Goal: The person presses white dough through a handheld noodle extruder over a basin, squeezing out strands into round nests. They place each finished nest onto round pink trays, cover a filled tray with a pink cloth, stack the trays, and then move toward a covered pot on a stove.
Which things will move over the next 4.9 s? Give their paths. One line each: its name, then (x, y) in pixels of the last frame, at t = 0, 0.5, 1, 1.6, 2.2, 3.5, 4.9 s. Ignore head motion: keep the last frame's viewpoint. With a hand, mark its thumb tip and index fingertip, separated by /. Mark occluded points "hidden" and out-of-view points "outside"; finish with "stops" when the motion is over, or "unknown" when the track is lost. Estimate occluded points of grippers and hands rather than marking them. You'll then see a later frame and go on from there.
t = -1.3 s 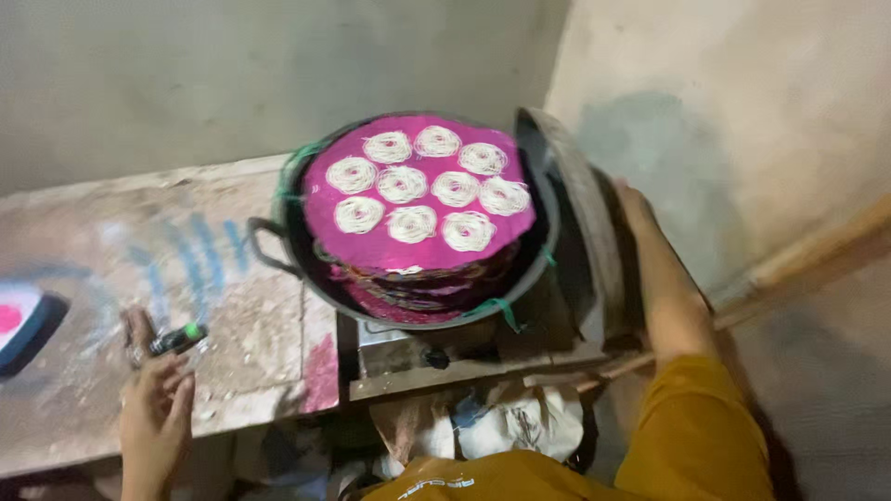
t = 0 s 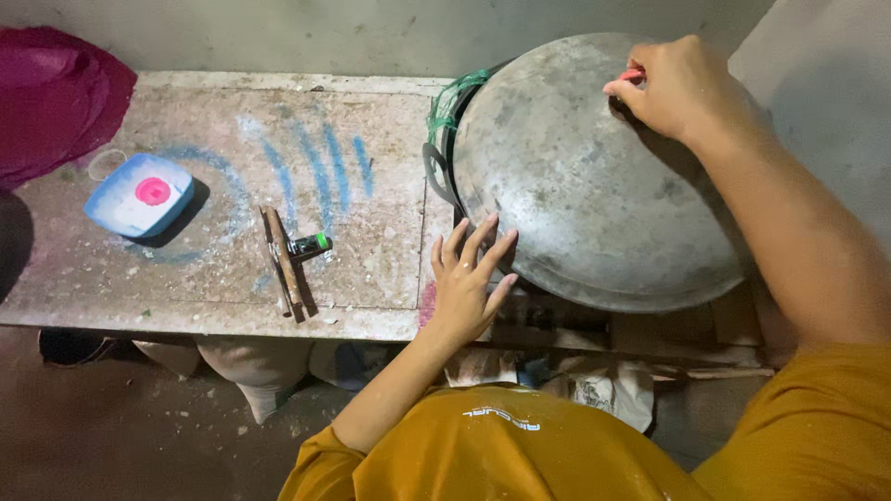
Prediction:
large round metal pot lid: (601, 171) (591, 170) (584, 168) (564, 155) hidden hidden hidden
round pink cloth: (42, 100) (42, 100) (42, 100) (42, 100) (42, 100) (94, 121) (130, 59)
left hand: (511, 279)/(513, 234) (522, 262)/(508, 213) (513, 267)/(495, 217) (374, 355)/(365, 333) (48, 427)/(49, 433) outside outside
right hand: (607, 88)/(636, 77) (596, 83)/(623, 76) (592, 102)/(615, 58) (448, 347)/(456, 338) (174, 312)/(179, 311) outside outside

